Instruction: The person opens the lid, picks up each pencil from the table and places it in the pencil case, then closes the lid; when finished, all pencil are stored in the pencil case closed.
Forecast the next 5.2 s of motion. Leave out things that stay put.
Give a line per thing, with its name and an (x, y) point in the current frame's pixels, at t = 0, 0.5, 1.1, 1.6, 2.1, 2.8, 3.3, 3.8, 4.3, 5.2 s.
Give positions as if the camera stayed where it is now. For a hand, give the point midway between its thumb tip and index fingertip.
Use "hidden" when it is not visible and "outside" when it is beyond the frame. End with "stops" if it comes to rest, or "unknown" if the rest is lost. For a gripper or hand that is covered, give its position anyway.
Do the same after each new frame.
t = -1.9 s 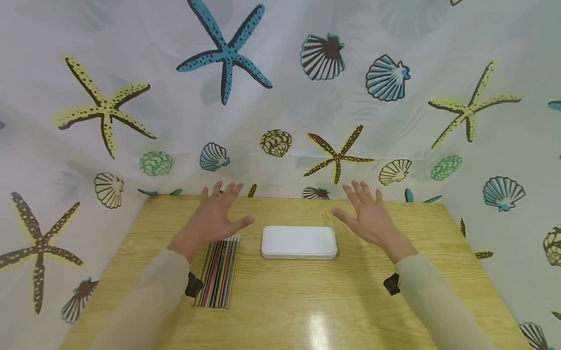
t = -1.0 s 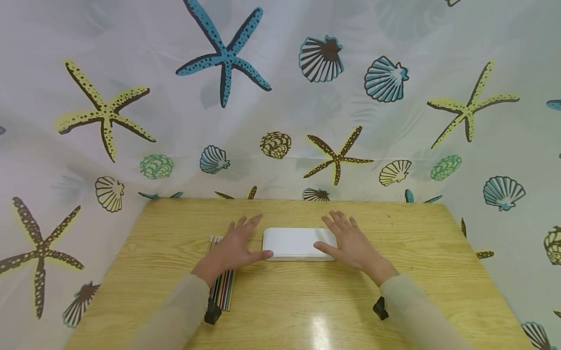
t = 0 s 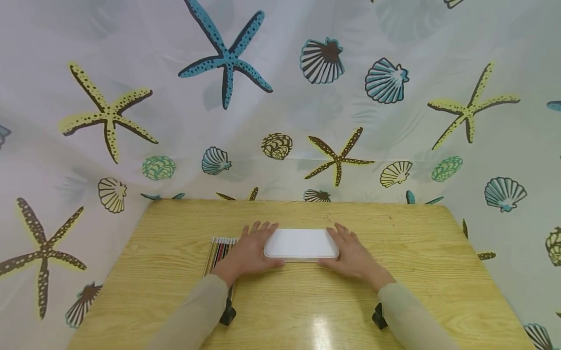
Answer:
left hand: (268, 235) (275, 236) (283, 236) (284, 237) (284, 237) (285, 235) (286, 233) (284, 224) (280, 204) (280, 191)

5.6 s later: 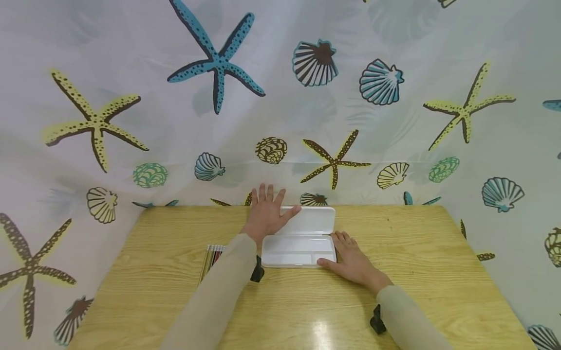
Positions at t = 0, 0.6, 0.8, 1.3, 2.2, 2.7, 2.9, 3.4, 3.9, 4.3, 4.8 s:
yellow pencil: (201, 276) (201, 276) (201, 276) (201, 276) (201, 276) (201, 276) (201, 276) (196, 281) (192, 279) (183, 265) (192, 251)

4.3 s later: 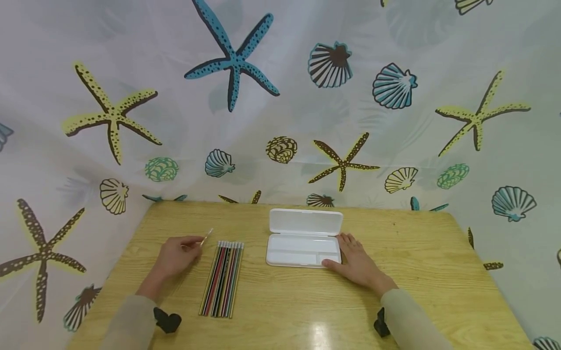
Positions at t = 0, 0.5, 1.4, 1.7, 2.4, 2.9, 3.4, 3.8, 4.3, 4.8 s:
yellow pencil: (190, 260) (199, 246) (246, 241) (261, 237) (281, 238) (291, 241) (299, 242) (301, 245) stops
left hand: (197, 236) (209, 229) (252, 230) (265, 230) (287, 232) (293, 234) (300, 236) (302, 237) (302, 237) (292, 229)

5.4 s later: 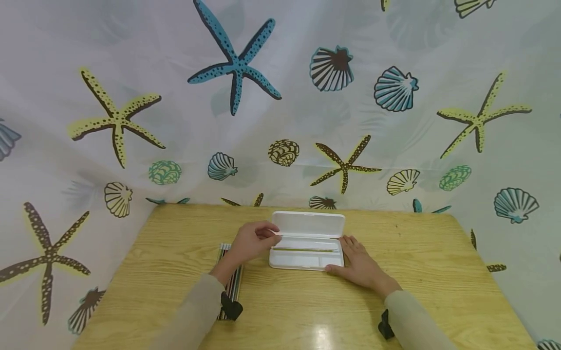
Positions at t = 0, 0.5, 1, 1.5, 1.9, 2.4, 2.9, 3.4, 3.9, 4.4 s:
yellow pencil: (213, 279) (213, 279) (213, 279) (213, 279) (213, 279) (211, 280) (206, 278) (200, 272) (200, 255) (222, 248)
left hand: (266, 229) (239, 232) (218, 239) (210, 246) (210, 249) (208, 249) (207, 248) (204, 244) (208, 236) (226, 234)

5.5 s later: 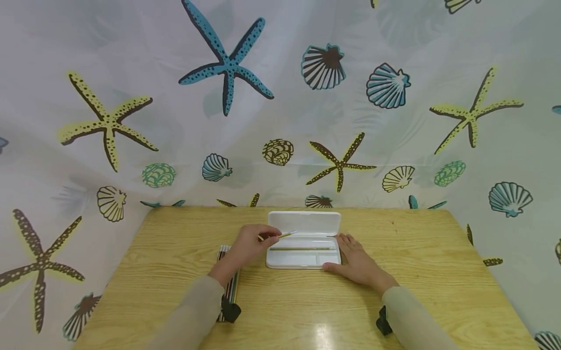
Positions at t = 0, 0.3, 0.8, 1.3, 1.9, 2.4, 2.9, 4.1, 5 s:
yellow pencil: (259, 240) (273, 240) (291, 241) (297, 244) (300, 246) stops
left hand: (266, 231) (278, 232) (292, 234) (298, 235) (299, 238) (300, 238) (299, 235) (254, 225) (222, 236)

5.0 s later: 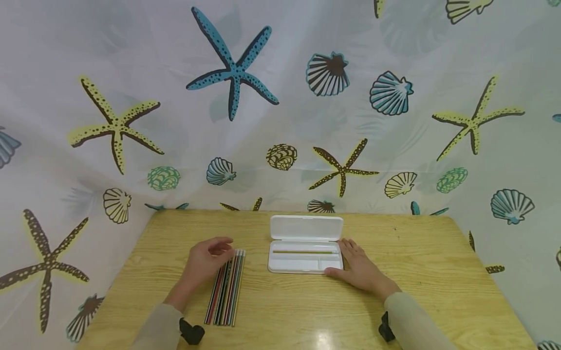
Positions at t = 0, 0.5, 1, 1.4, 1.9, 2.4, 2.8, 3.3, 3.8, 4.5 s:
dark pencil: (215, 286) (215, 286) (215, 286) (215, 286) (209, 282) (199, 271) (200, 266) (207, 258) (225, 254) (248, 249)
left hand: (224, 238) (215, 246) (213, 250) (212, 250) (209, 246) (204, 243) (209, 242) (216, 240) (233, 237) (259, 235)

